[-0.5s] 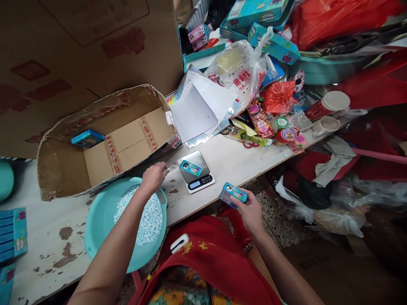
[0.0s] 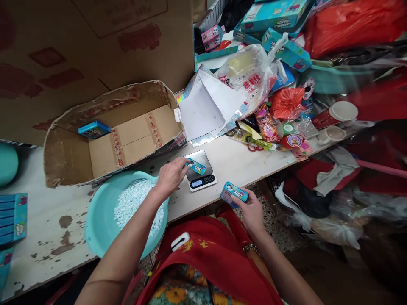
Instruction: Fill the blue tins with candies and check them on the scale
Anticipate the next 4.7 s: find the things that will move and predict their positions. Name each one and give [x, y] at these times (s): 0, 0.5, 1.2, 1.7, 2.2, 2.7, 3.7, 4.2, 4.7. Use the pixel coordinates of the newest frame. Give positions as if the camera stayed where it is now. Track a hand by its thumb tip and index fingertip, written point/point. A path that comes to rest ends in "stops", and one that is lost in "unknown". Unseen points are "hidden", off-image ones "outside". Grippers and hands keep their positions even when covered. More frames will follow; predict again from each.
left hand: [187, 166]/[188, 162] [155, 207]/[152, 206] [157, 188]/[157, 187] [188, 164]/[193, 164] [183, 161]/[185, 161] [173, 174]/[174, 175] [146, 205]/[145, 203] [155, 187]/[155, 187] [190, 169]/[190, 165]

